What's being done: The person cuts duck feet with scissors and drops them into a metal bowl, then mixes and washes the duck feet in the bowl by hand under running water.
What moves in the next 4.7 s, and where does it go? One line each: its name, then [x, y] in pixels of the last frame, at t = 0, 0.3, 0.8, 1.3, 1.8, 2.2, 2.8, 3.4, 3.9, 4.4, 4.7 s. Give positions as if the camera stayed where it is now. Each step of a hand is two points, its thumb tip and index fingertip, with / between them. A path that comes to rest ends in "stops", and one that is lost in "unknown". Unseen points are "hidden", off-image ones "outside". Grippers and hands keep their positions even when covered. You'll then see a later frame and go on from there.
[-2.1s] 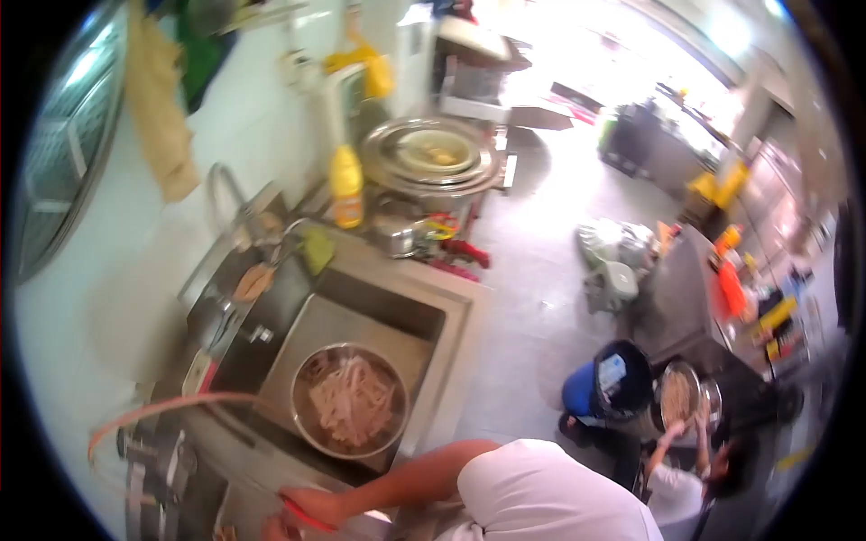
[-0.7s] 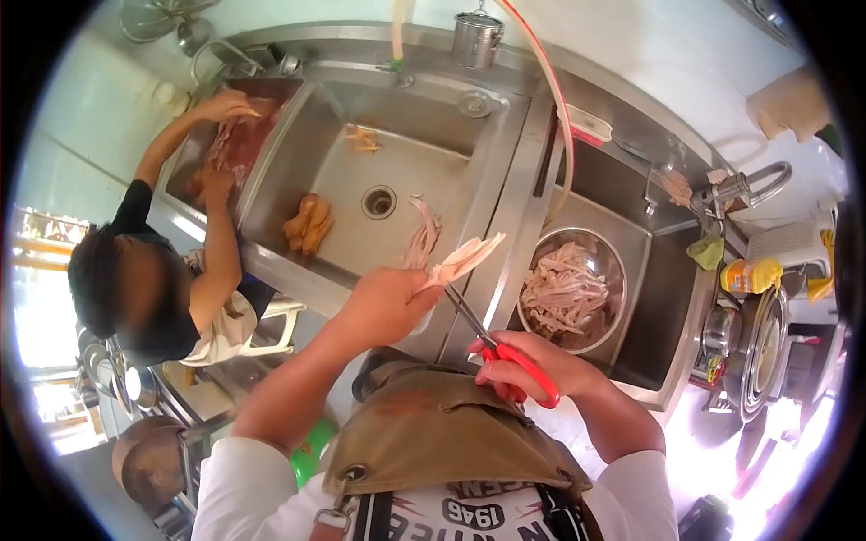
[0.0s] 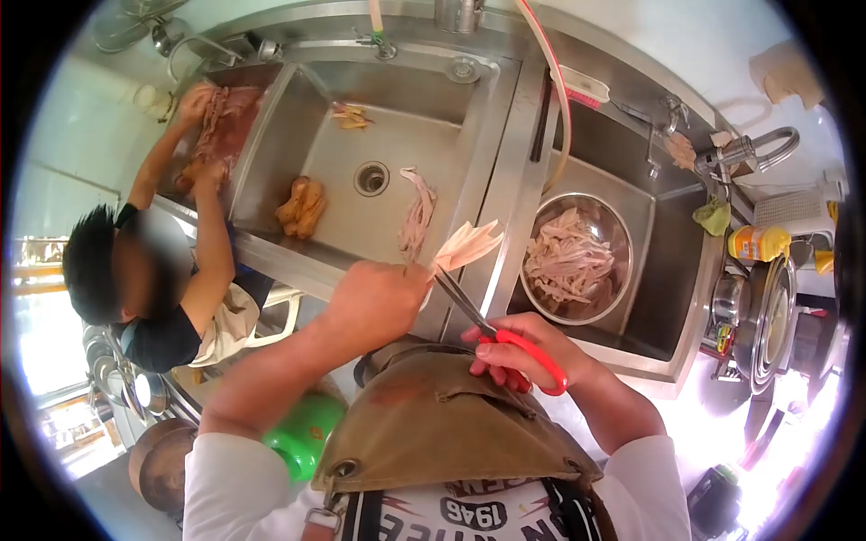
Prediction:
red-handled scissors: [497, 334] [495, 322] [527, 273] [508, 325] [504, 324] [500, 319] [554, 282] [570, 333] [548, 281] [526, 286] [476, 327]
pale duck foot: [463, 249] [493, 300] [491, 251] [476, 227] [477, 224] [498, 250] [520, 268] hidden hidden hidden hidden
pale duck foot: hidden hidden hidden hidden hidden hidden hidden hidden hidden [350, 212] [332, 250]
left hand: [422, 290]/[410, 288] [444, 326]/[438, 321] [458, 276]/[431, 285] [426, 248]/[418, 262] [431, 253]/[429, 249] [462, 287]/[451, 292] [488, 288]/[495, 287] [412, 198]/[409, 196] [400, 217]/[404, 211] [339, 234]/[343, 229] [327, 268]/[337, 259]
right hand: [482, 350]/[471, 345] [476, 340]/[468, 338] [517, 273]/[501, 306] [501, 343]/[483, 324] [495, 346]/[481, 336] [487, 338]/[473, 320] [544, 274]/[534, 299] [571, 317]/[563, 320] [542, 272]/[534, 278] [516, 289]/[507, 286] [468, 348]/[455, 320]

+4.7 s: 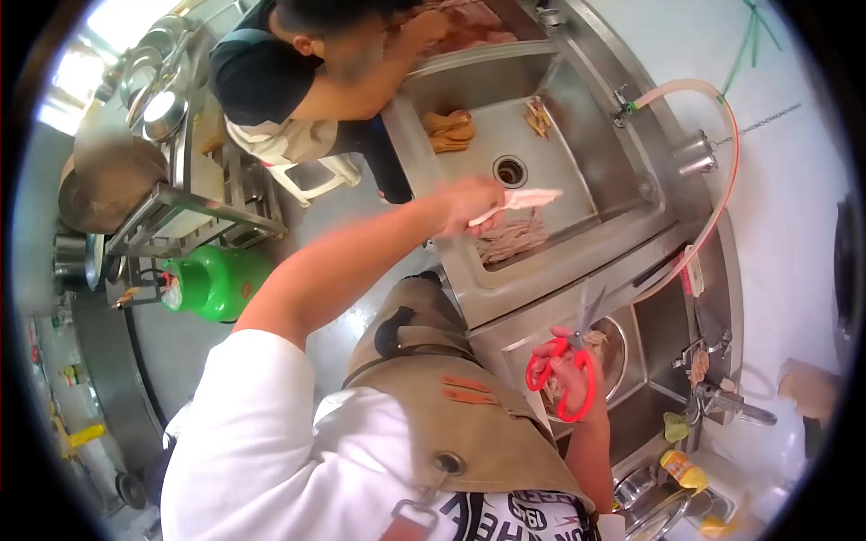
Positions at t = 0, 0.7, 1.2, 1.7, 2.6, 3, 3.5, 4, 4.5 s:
red-handled scissors: [572, 349] [581, 346] [592, 341] [593, 357] [594, 356] [596, 353] [600, 358] [591, 368] [584, 326]
pale duck foot: [521, 200] [594, 260] [594, 275] [605, 267] [615, 286] [614, 291] [610, 298] [620, 310] [603, 265]
left hand: [509, 207]/[509, 208] [570, 267]/[546, 272] [559, 273]/[550, 266] [580, 260]/[564, 267] [587, 277]/[593, 268] [581, 282]/[591, 273] [568, 297]/[567, 291] [591, 306]/[576, 302] [566, 277]/[557, 275]
right hand: [559, 358]/[555, 332] [574, 353]/[556, 344] [592, 348]/[564, 346] [591, 367]/[567, 355] [596, 367]/[568, 357] [599, 364]/[568, 356] [603, 365]/[573, 354] [586, 379]/[568, 358] [577, 327]/[558, 318]

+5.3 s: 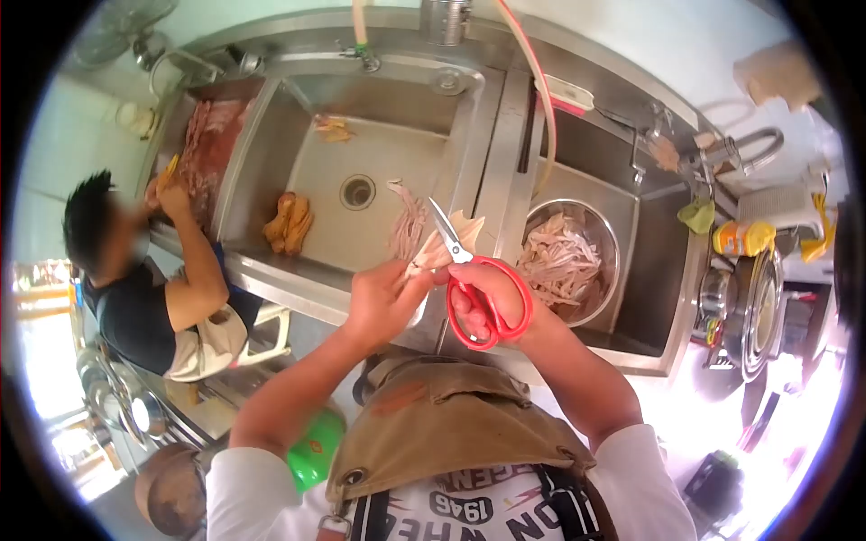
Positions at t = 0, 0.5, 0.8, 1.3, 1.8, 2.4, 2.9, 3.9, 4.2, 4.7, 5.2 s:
red-handled scissors: [470, 268] [587, 311] [594, 336] [550, 286] [515, 283] [449, 316] [437, 339] [450, 328] [451, 324] [445, 326] [445, 307]
pale duck foot: [444, 245] [559, 258] hidden hidden hidden hidden hidden hidden hidden hidden hidden
pale duck foot: hidden hidden hidden hidden [374, 208] [405, 232] [386, 255] [397, 240] [397, 235] [403, 238] [411, 236]
left hand: [416, 278]/[417, 277] [535, 287]/[528, 277] [459, 233]/[465, 228] [396, 193]/[395, 187] [380, 223]/[377, 226] [384, 271]/[380, 276] [371, 300]/[363, 300] [381, 277]/[368, 294] [380, 276]/[373, 286] [380, 283]/[371, 291] [405, 294]/[396, 294]
right hand: [458, 268]/[442, 287] [583, 308]/[564, 323] [590, 328]/[577, 331] [546, 279]/[536, 290] [504, 285]/[501, 289] [438, 331]/[431, 332] [430, 353]/[423, 354] [439, 345]/[431, 342] [440, 341]/[432, 339] [437, 343]/[426, 344] [434, 324]/[423, 329]

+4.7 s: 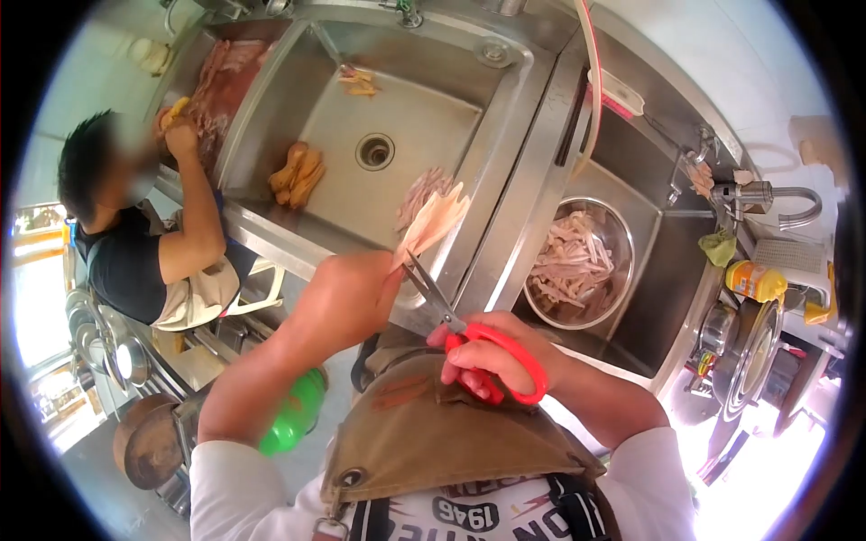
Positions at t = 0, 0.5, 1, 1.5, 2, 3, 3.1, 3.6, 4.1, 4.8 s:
red-handled scissors: [465, 333] [468, 310] [499, 252] [521, 266] [523, 321] [563, 298] [561, 286] [532, 272] [504, 319] [504, 340]
pale duck foot: [432, 223] [440, 221] [467, 236] [491, 233] [508, 221] hidden hidden hidden hidden hidden
pale duck foot: hidden hidden hidden hidden hidden hidden hidden hidden [376, 169] [456, 226]
left hand: [398, 272]/[386, 278] [424, 286]/[413, 284] [433, 263]/[425, 258] [423, 239]/[429, 252] [451, 234]/[444, 248] [405, 199]/[401, 195] [411, 205]/[406, 202] [410, 197]/[407, 196] [390, 215]/[383, 216] [432, 272]/[420, 260]
right hand: [456, 353]/[439, 346] [454, 329]/[438, 328] [481, 249]/[469, 277] [510, 266]/[480, 281] [509, 338]/[487, 328] [551, 298]/[542, 296] [548, 286]/[541, 286] [521, 267]/[517, 294] [478, 333]/[473, 306] [496, 357]/[476, 352]

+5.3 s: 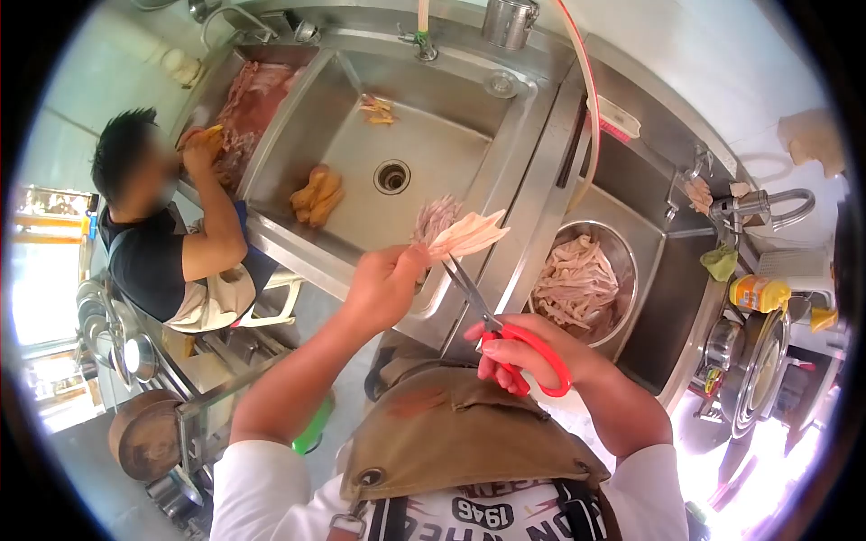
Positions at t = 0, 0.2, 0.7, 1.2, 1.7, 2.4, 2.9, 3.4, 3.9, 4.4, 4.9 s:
red-handled scissors: [499, 330] [497, 330] [494, 335] [498, 335] [498, 344] [495, 326] [541, 294] [629, 342] [573, 340] [545, 297] [512, 295]
pale duck foot: [465, 235] [464, 230] [468, 238] [469, 235] [471, 242] [488, 257] [512, 272] [614, 291] hidden hidden hidden
left hand: [421, 252]/[418, 269] [418, 253]/[422, 260] [423, 262]/[426, 260] [432, 277]/[428, 276] [424, 293]/[418, 292] [456, 315]/[446, 313] [476, 288]/[468, 294] [578, 311]/[581, 287] [415, 221]/[407, 222] [426, 211]/[423, 209] [438, 234]/[435, 228]
right hand: [488, 342]/[473, 342] [485, 345]/[474, 343] [483, 349]/[473, 350] [486, 348]/[474, 350] [484, 357]/[469, 355] [474, 339]/[465, 343] [530, 291]/[509, 307] [630, 331]/[609, 339] [571, 331]/[560, 335] [533, 293]/[529, 295] [489, 300]/[492, 291]

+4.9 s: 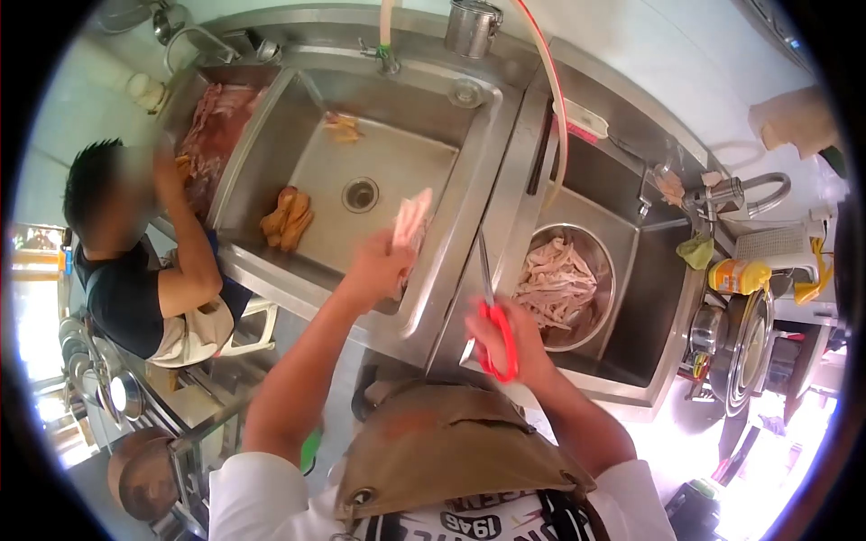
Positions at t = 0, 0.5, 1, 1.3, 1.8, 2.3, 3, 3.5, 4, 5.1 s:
red-handled scissors: [492, 311] [475, 267] [508, 384] [506, 386] [505, 386] [510, 375] [511, 372] [503, 349] [552, 316] [555, 339]
pale duck foot: [410, 223] [434, 292] [459, 281] [467, 288] [469, 294] [470, 286] [474, 298] [496, 294] [514, 305] [556, 278]
left hand: [412, 254]/[407, 248] [421, 318]/[404, 333] [431, 322]/[408, 329] [436, 326]/[411, 335] [444, 345]/[422, 348] [452, 344]/[434, 344] [450, 354]/[434, 349] [462, 329]/[447, 327] [471, 310]/[459, 327] [516, 290]/[510, 292]
right hand: [469, 319]/[471, 309] [457, 262]/[447, 251] [499, 406]/[487, 393] [497, 409]/[484, 397] [497, 405]/[480, 400] [500, 394]/[483, 393] [499, 387]/[488, 392] [492, 361]/[494, 381] [543, 313]/[518, 332] [541, 349]/[528, 342]

